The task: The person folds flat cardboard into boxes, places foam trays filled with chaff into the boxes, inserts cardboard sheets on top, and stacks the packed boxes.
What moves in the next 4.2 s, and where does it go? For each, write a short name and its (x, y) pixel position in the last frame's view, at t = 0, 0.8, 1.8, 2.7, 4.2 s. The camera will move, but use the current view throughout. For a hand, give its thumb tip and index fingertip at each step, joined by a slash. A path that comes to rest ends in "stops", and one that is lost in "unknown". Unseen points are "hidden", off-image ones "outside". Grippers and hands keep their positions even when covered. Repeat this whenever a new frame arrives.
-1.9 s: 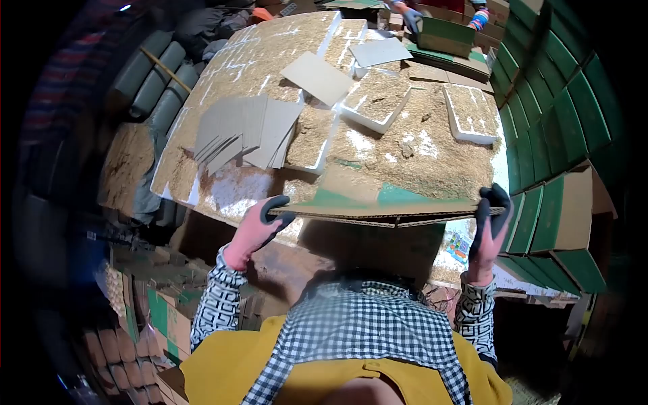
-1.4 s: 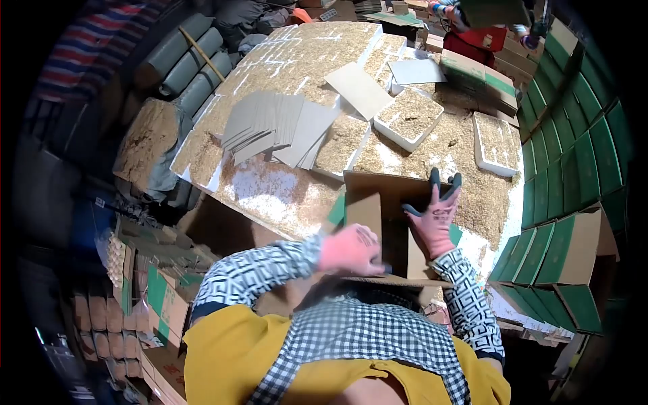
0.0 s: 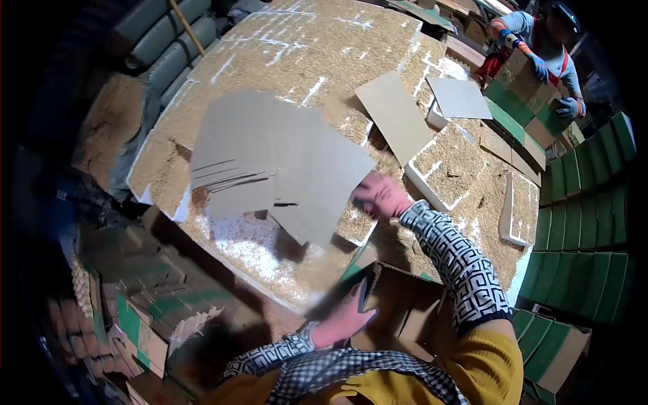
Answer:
green and brown cardboard box: (405, 309) (407, 300) (409, 317) (429, 340) (432, 323)
foam tray of chaff: (358, 215) (340, 192) (374, 195) (449, 336) hidden
grey cardboard sheet: (395, 116) (395, 116) (395, 116) (395, 116) (441, 304)
left hand: (375, 310)/(363, 278) (391, 304)/(377, 273) (384, 301)/(372, 271) (396, 303)/(403, 286) (410, 348)/(419, 342)
right hand: (363, 207)/(352, 194) (308, 196)/(305, 205) (432, 210)/(427, 214) (477, 371)/(497, 340) (466, 334)/(475, 322)

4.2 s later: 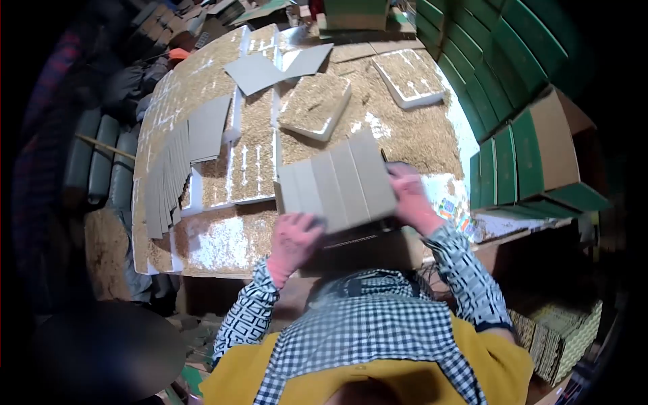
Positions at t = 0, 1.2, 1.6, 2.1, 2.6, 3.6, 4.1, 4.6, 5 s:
green and brown cardboard box: (344, 208) (530, 142) (587, 151) (568, 138) stops
green and brown cardboard box: (346, 219) (346, 219) (346, 219) (357, 221) (368, 214) (352, 250) (355, 237) (367, 233) (354, 241)
grey cardboard sheet: (337, 187) (550, 139) (550, 139) hidden hidden hidden hidden hidden hidden
left hand: (317, 234)/(320, 224) (434, 156)/(440, 127) (540, 219)/(548, 188) (320, 213)/(297, 200) (283, 261)/(271, 230) (295, 269)/(266, 243) (298, 327)/(300, 280) (328, 305)/(309, 270) (301, 266)/(271, 245)
right hand: (382, 195)/(380, 178) (610, 211)/(609, 185) unknown

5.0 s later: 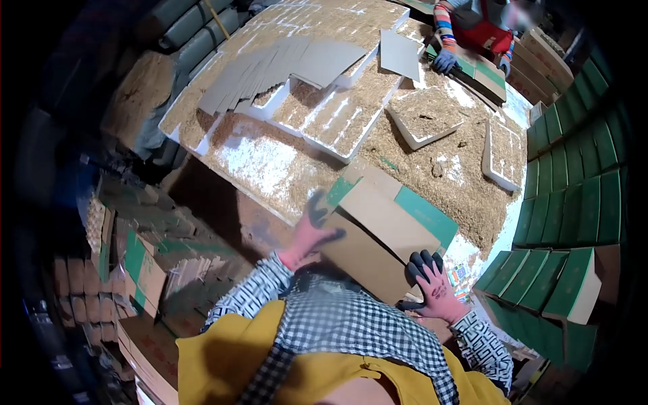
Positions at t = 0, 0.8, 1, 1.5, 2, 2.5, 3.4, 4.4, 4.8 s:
green and brown cardboard box: (375, 243) (379, 201) (380, 202) (368, 216) (381, 245) (366, 224) (367, 223) (367, 223) (359, 211)
foam tray of chaff: (341, 124) (341, 124) (339, 121) (351, 115) (414, 200) (365, 223) (370, 224) hidden hidden
grey cardboard sheet: hidden hidden hidden hidden (328, 62) (328, 62) (376, 140) (361, 229) hidden
left hand: (341, 232)/(325, 195) (321, 155)/(302, 152) (334, 138)/(313, 148) (304, 134)/(314, 126) (341, 210)/(341, 180) (328, 127)/(318, 117) (341, 115)/(342, 103) (303, 190)/(300, 164) (333, 213)/(331, 201)
right hand: (407, 304)/(408, 268) (392, 201)/(405, 170) (397, 196)/(407, 170) (421, 185)/(429, 169) (463, 245)/(474, 216) (391, 264)/(417, 244) (458, 290)/(462, 291) (426, 238)/(429, 223) (390, 236)/(413, 223)

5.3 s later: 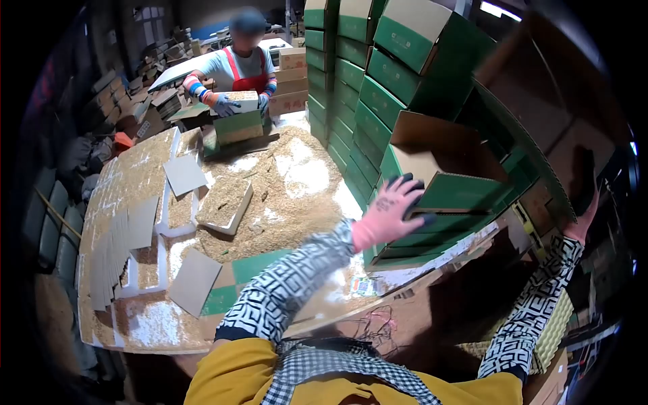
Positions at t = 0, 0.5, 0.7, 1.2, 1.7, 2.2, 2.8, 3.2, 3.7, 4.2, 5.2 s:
green and brown cardboard box: (552, 122) (436, 141) stops
green and brown cardboard box: (248, 278) (248, 278) (247, 291) (221, 276) (221, 280) (240, 296) (253, 316) (242, 302) (232, 277) (236, 282) (240, 300)
foam tray of chaff: (225, 206) (225, 206) (225, 206) (225, 206) (225, 206) (225, 206) (225, 206) (224, 207) (242, 210) (217, 240) (242, 302)
grey cardboard sheet: (194, 282) (194, 282) (194, 282) (194, 282) (194, 282) (194, 282) (194, 282) (194, 282) (194, 282) (194, 282) (191, 315)
left hand: (422, 220)/(420, 185) (375, 238)/(366, 207) (250, 304)/(234, 289) (199, 325)/(184, 306) (183, 289)/(178, 289) (234, 333)/(214, 299) (212, 305)/(201, 284) (215, 294)/(206, 280) (214, 289)/(205, 277) (210, 284)/(202, 274) (178, 312)/(160, 296)
right hand: (577, 178)/(577, 158) (550, 172)/(550, 164) (374, 274)/(376, 253) (267, 295)/(278, 268) (270, 243)/(275, 218) (243, 268)/(243, 242) (293, 288)/(290, 285) (221, 221)/(223, 210) (242, 190)/(249, 178) (222, 212)/(221, 203) (275, 297)/(282, 289)

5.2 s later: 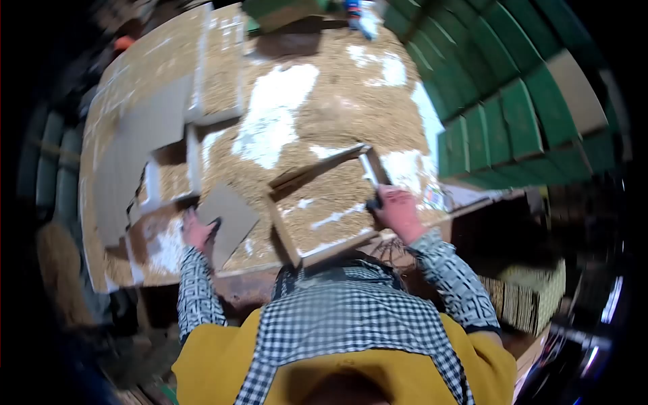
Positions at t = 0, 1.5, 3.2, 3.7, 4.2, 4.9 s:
green and brown cardboard box: (562, 101) (562, 101) (598, 147) (595, 154) hidden hidden
green and brown cardboard box: (326, 208) (339, 205) hidden (606, 114) hidden hidden
grey cardboard sheet: (227, 223) (325, 202) hidden hidden hidden hidden
left hand: (215, 223)/(190, 206) (350, 234)/(347, 225) (573, 141)/(582, 119) (554, 167)/(563, 124) (273, 259)/(254, 247) (248, 251)/(224, 237)
right hand: (373, 205)/(382, 196) (404, 158)/(407, 138) unknown

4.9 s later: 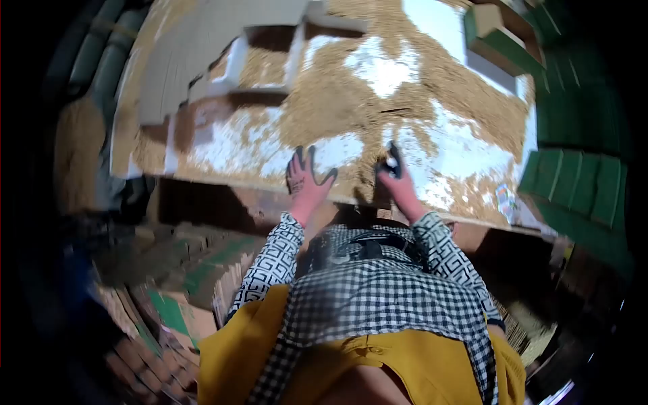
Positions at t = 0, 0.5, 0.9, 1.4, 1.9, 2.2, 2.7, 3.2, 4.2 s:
bundle of flat cardboard boxes: (182, 319) (182, 319) (182, 319) (188, 329) (174, 294) (259, 258) (364, 147) (394, 154) (464, 212)
left hand: (332, 176)/(310, 149) (290, 294)/(277, 285) (217, 338)/(221, 332) (215, 335)/(216, 330) (208, 323)/(205, 317) (222, 271)/(224, 260) (247, 171)/(246, 163) (280, 132)/(280, 121) (347, 191)/(330, 143)
right hand: (383, 172)/(402, 148) (378, 135)/(395, 122) (219, 239)/(214, 221) (173, 319)/(176, 311) (200, 295)/(190, 288) (316, 266)/(301, 257) (462, 152)/(459, 147) (490, 175)/(497, 158) (436, 116)/(470, 75)

